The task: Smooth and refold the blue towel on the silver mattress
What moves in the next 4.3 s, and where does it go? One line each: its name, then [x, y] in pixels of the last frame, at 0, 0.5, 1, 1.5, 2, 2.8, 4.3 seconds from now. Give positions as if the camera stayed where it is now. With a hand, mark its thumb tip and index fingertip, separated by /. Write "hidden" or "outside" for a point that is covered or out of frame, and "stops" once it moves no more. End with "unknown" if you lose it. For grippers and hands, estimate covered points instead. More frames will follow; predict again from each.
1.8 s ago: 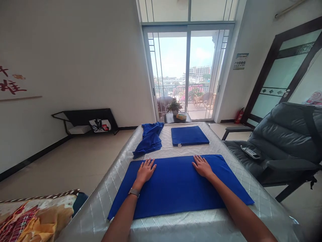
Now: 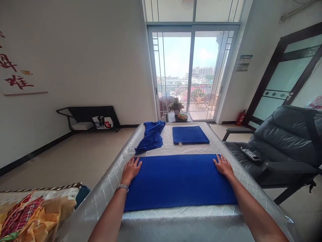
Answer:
right hand: [214, 159]/[217, 155] [214, 159]/[217, 155] [209, 158]/[210, 153] [176, 162]/[177, 156] [178, 163]/[178, 156] [206, 160]/[208, 154] [185, 162]/[186, 155]

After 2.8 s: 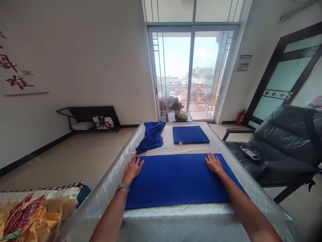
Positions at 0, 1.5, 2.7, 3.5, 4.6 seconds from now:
left hand: [143, 162]/[139, 157] [173, 162]/[171, 156] [181, 179]/[179, 168] [133, 188]/[130, 177] [176, 194]/[173, 179]
right hand: [206, 159]/[208, 154] [185, 161]/[186, 155] [179, 179]/[179, 168] [223, 178]/[228, 170] [184, 191]/[186, 179]

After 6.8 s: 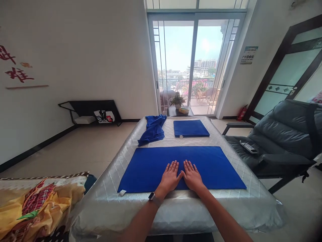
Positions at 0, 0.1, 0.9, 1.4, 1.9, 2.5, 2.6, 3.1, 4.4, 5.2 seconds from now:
left hand: [182, 174]/[178, 163] [179, 174]/[175, 164] [137, 174]/[131, 167] [162, 167]/[158, 159] [182, 168]/[179, 159] [142, 167]/[135, 161] [139, 167]/[133, 161] [136, 164]/[129, 161] [147, 161]/[142, 156] [152, 158]/[147, 152]
right hand: [182, 171]/[184, 162] [185, 171]/[187, 162] [224, 173]/[226, 165] [197, 164]/[196, 156] [180, 166]/[181, 158] [217, 163]/[219, 157] [219, 163]/[221, 157] [224, 162]/[227, 157] [208, 160]/[211, 153] [207, 157]/[209, 151]

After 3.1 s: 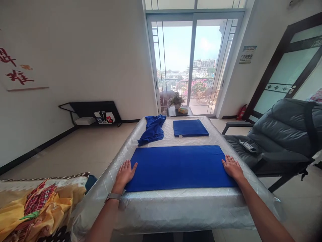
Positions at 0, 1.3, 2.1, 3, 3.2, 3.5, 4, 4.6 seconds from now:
left hand: [137, 164]/[129, 161] [147, 161]/[142, 155] [152, 158]/[147, 152] [172, 153]/[169, 148] [159, 152]/[155, 148] [146, 152]/[142, 148] stops
right hand: [223, 161]/[226, 156] [207, 159]/[210, 152] [207, 155]/[208, 150] [184, 151]/[186, 146] [197, 151]/[199, 145] [212, 150]/[214, 146] [213, 150]/[216, 146] [211, 147]/[213, 143]

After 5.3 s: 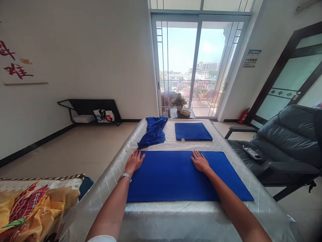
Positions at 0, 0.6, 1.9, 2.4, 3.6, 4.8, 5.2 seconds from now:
left hand: [144, 155]/[141, 150] [142, 154]/[139, 151] [169, 157]/[166, 151] [143, 155]/[139, 150] [158, 167]/[153, 159] [187, 181]/[183, 169] [153, 182]/[150, 171]
right hand: [192, 157]/[193, 151] [217, 156]/[220, 152] [198, 156]/[200, 150] [217, 156]/[221, 151] [201, 166]/[203, 158] [182, 179]/[182, 168] [205, 179]/[206, 169]

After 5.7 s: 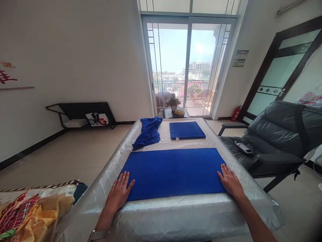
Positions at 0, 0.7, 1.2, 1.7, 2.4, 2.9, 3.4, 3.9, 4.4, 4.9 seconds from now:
left hand: [132, 184]/[131, 173] [132, 184]/[127, 174] [132, 184]/[126, 175] [132, 185]/[126, 175] [175, 186]/[174, 172] [147, 181]/[143, 171] [131, 183]/[128, 173] stops
right hand: [218, 174]/[221, 165] [219, 173]/[220, 165] [184, 176]/[184, 167] [200, 177]/[201, 167] [219, 175]/[221, 166] [218, 175]/[221, 166] [220, 174]/[222, 165] [181, 171]/[182, 162] [190, 168]/[193, 160] [209, 166]/[212, 159]

